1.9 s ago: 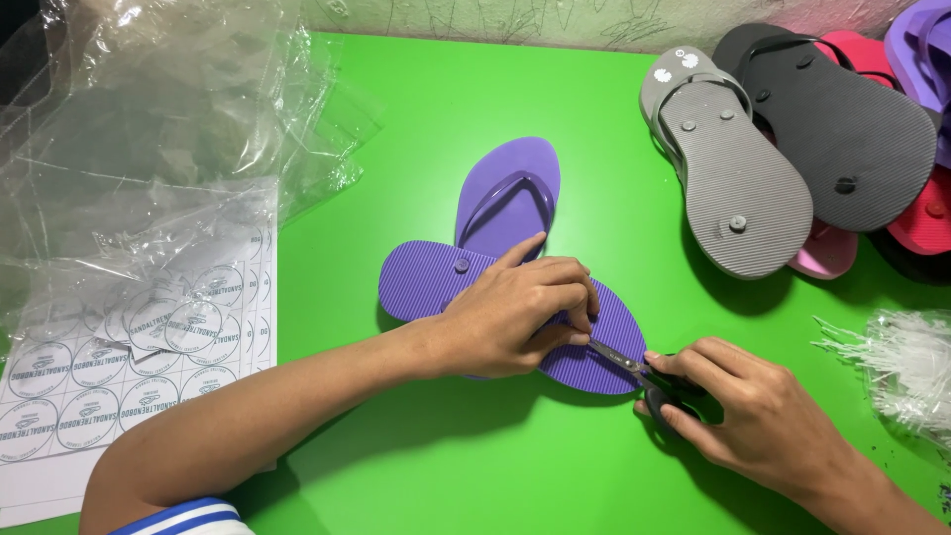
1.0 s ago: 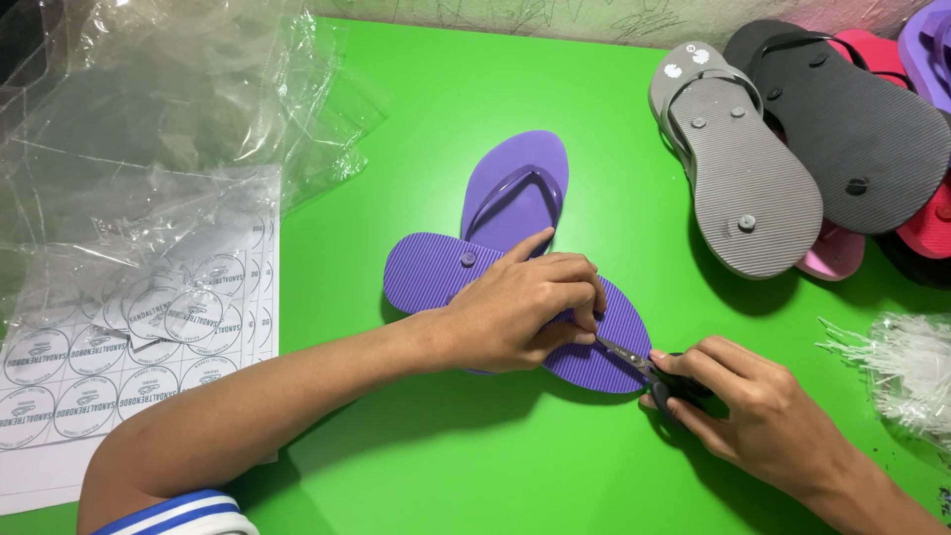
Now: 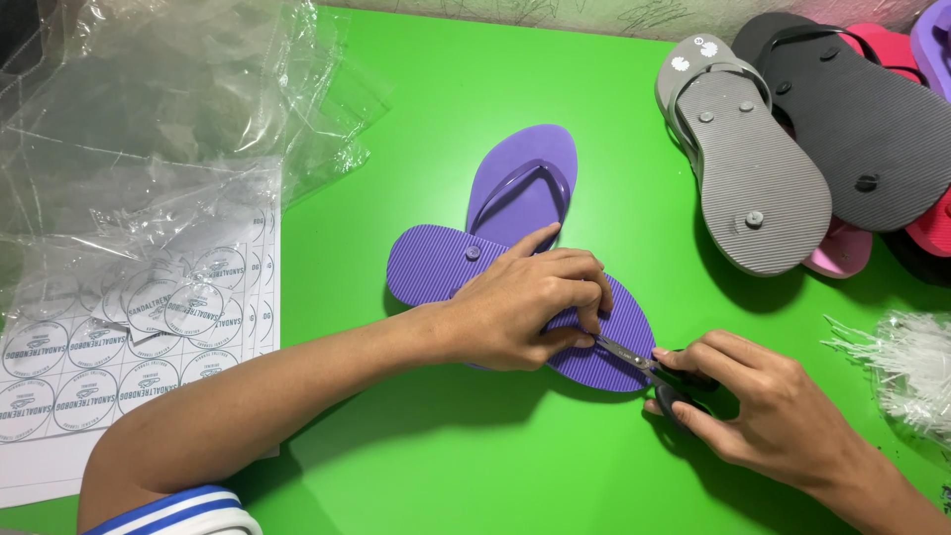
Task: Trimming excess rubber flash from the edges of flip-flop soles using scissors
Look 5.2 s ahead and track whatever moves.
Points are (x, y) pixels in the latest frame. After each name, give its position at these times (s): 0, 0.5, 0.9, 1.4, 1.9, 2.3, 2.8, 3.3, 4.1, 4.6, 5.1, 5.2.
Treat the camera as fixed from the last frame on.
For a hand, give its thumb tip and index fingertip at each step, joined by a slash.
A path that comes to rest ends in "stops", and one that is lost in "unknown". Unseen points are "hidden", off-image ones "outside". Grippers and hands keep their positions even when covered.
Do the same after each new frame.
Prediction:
right hand: (660, 409)/(664, 364) (674, 398)/(660, 357) (659, 425)/(644, 392) (671, 419)/(665, 408) (675, 410)/(673, 360) (681, 395)/(669, 355) (681, 401)/(672, 364) (670, 403)/(668, 367) (664, 402)/(659, 358) stops

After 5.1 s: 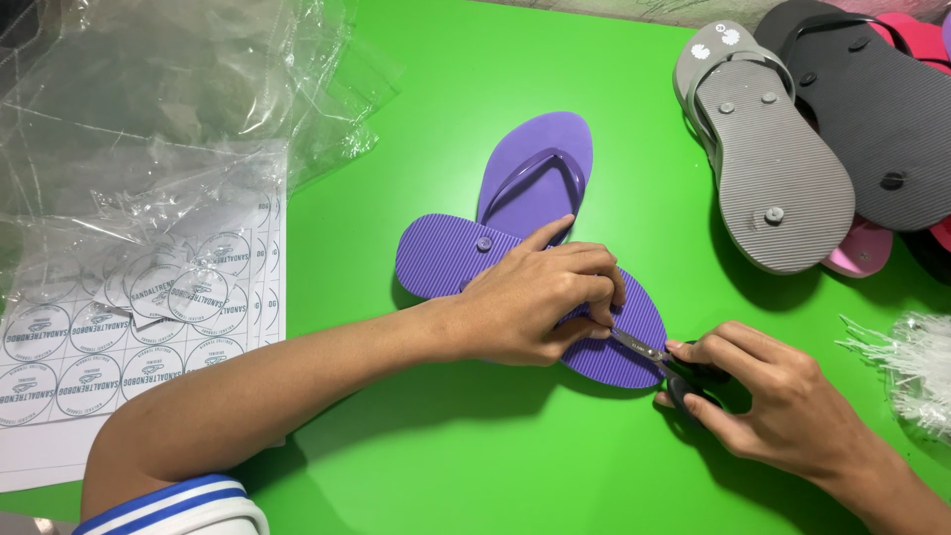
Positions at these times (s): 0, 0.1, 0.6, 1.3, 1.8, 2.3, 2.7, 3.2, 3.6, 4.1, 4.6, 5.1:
right hand: (672, 400)/(671, 354) (677, 397)/(672, 354) (681, 390)/(670, 354) (682, 401)/(674, 362) (682, 392)/(672, 355) (681, 395)/(675, 351) (679, 393)/(673, 349) (691, 386)/(681, 350) (690, 384)/(681, 346) (688, 384)/(681, 348) (678, 395)/(678, 356) (662, 422)/(659, 388)

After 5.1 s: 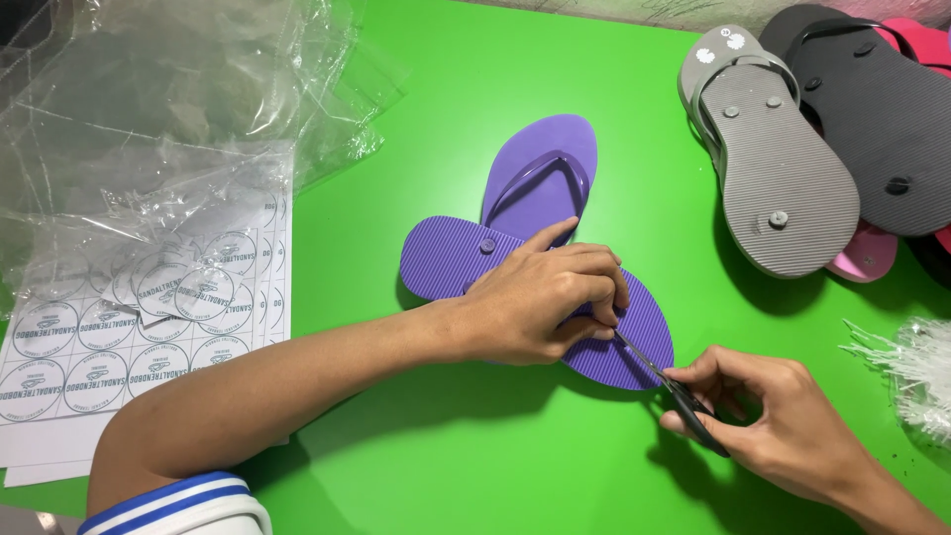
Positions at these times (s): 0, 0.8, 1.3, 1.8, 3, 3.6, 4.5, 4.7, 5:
purple flip-flop: (536, 299) (540, 272) (537, 276) stops
black-handled scissors: (664, 380) (675, 368) (665, 384) (661, 387) (667, 381) (666, 382) (689, 347) (677, 352) (671, 345)
left hand: (609, 334)/(604, 326) (627, 287)/(618, 289) (622, 303)/(603, 310) (616, 300)/(603, 320) (618, 304)/(603, 322) (617, 305)/(604, 327) (621, 312)/(618, 293) (612, 310)/(612, 292) (609, 308)/(609, 295)
right hand: (665, 425)/(661, 391) (667, 411)/(673, 375) (667, 431)/(668, 404) (655, 433)/(670, 405) (665, 420)/(671, 399) (670, 418)/(672, 405) (685, 392)/(701, 360) (685, 392)/(696, 354) (678, 376)/(690, 346)

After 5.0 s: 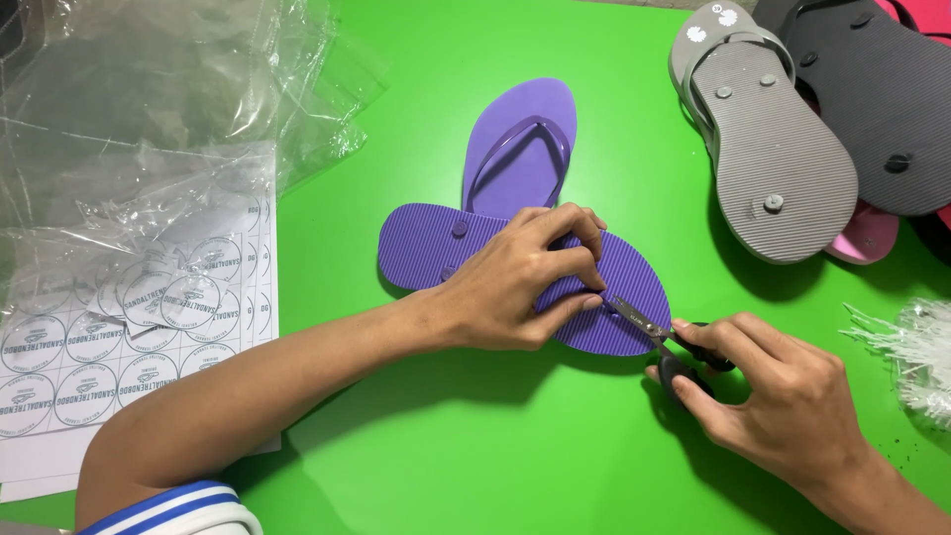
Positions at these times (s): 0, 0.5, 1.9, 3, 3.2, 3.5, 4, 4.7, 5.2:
right hand: (670, 368)/(682, 337) (674, 362)/(682, 334) (677, 367)/(703, 365) (669, 365)/(682, 342) stops

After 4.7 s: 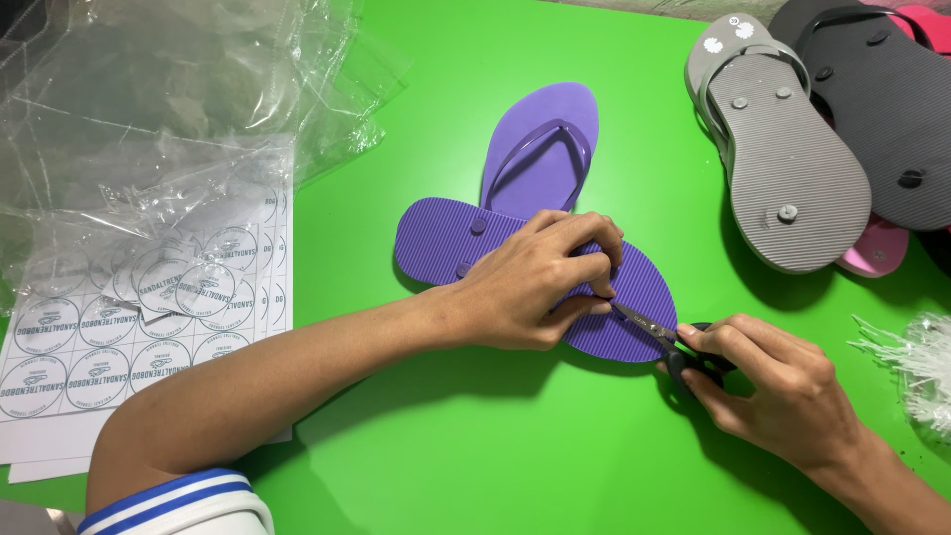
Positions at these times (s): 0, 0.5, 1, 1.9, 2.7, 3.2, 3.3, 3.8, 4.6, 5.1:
purple flip-flop: (535, 278) (536, 278) (536, 277) (536, 277) (537, 276) (538, 277) (539, 277) (539, 278) (552, 272) (555, 275)
black-handled scissors: (666, 337) (667, 339) (669, 340) (672, 341) (652, 364) (663, 356) (668, 353) (681, 345) (657, 346) (657, 347)
left hand: (607, 304)/(602, 294) (607, 304)/(601, 294) (608, 303)/(602, 293) (611, 302)/(608, 290) (610, 322)/(605, 305) (611, 320)/(611, 298) (613, 313)/(615, 291) (622, 318)/(626, 297) (639, 306)/(621, 307) (637, 309)/(622, 318)
right hand: (682, 367)/(693, 349) (682, 372)/(697, 350) (684, 374)/(702, 356) (678, 377)/(713, 364) (652, 399)/(684, 376) (669, 395)/(699, 370) (676, 392)/(703, 368) (677, 388)/(713, 355) (636, 394)/(681, 348) (633, 389)/(691, 342)

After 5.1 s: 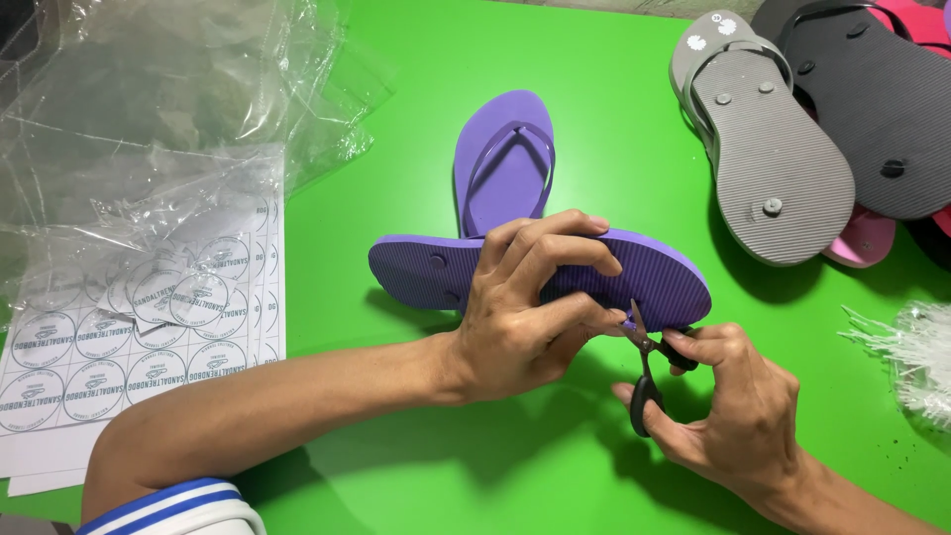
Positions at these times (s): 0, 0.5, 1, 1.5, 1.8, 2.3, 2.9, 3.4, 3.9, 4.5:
purple flip-flop: (539, 278) (540, 282) (540, 283) (540, 282) (535, 277) (535, 284) (536, 281) (538, 282) (525, 271) (515, 272)
right hand: (627, 388)/(682, 340) (621, 400)/(679, 347) (626, 396)/(681, 356) (642, 384)/(684, 363) (623, 400)/(675, 343) (615, 398)/(682, 354) (624, 401)/(671, 354) (623, 394)/(677, 361) (627, 409)/(657, 359) (619, 407)/(654, 362)

